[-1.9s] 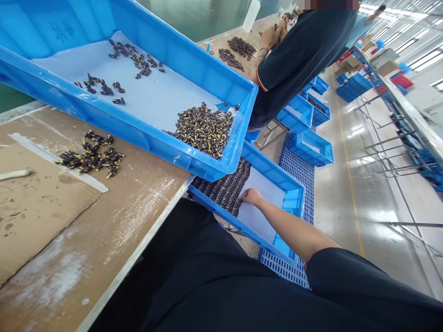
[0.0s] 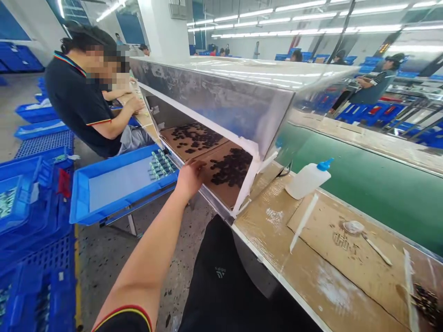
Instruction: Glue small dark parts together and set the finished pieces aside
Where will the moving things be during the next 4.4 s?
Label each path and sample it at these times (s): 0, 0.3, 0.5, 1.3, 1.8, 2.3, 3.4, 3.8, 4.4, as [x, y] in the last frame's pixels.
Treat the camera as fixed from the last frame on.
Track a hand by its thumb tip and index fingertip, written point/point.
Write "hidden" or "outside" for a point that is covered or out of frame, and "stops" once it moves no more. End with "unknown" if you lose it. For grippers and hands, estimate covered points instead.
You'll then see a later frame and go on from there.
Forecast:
small dark shell part: hidden hidden hidden [363, 226] [336, 214] [347, 216] [344, 212] [343, 212] [359, 215]
small black and yellow part: hidden hidden hidden [389, 222] [381, 220] [370, 217] [370, 219] [372, 220] [396, 226]

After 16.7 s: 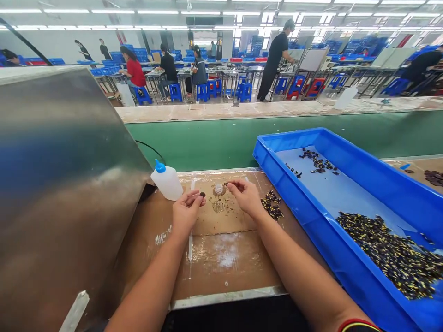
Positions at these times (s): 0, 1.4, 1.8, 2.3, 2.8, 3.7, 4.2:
small dark shell part: [202, 195] [208, 195] [208, 195] [208, 195] [203, 192] [210, 200] [212, 201]
small black and yellow part: [226, 185] [220, 184] [219, 184] [219, 184] [221, 180] [217, 203] [217, 204]
left hand: [204, 196]/[199, 191] [208, 196]/[207, 195] [208, 196]/[208, 195] [208, 197]/[208, 196] [203, 193]/[202, 193] [209, 201]/[208, 202] [212, 202]/[209, 204]
right hand: [228, 186]/[226, 185] [222, 183]/[217, 182] [222, 183]/[217, 182] [221, 183]/[217, 182] [226, 181]/[224, 181] [222, 209]/[219, 203] [222, 209]/[218, 205]

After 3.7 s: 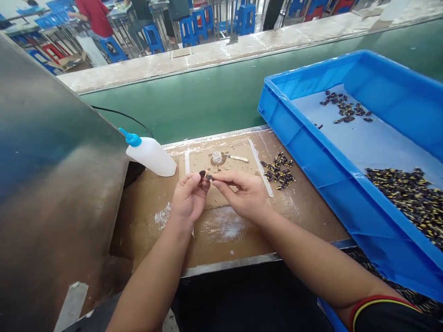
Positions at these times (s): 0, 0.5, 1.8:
small dark shell part: [202, 173] [205, 174] [212, 172]
left hand: [200, 175]/[200, 176] [203, 176]/[201, 178] [213, 181]/[212, 176]

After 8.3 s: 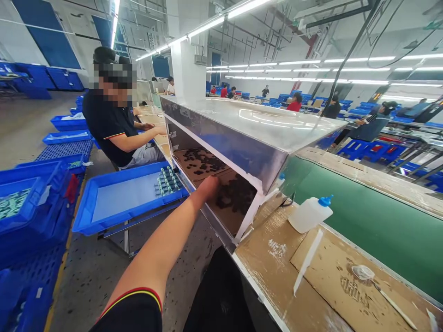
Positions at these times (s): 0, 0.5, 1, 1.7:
small dark shell part: hidden [206, 175] [330, 247] [358, 248]
left hand: [220, 188]/[220, 189] [207, 176]/[208, 177] [342, 251]/[320, 242] [373, 251]/[346, 246]

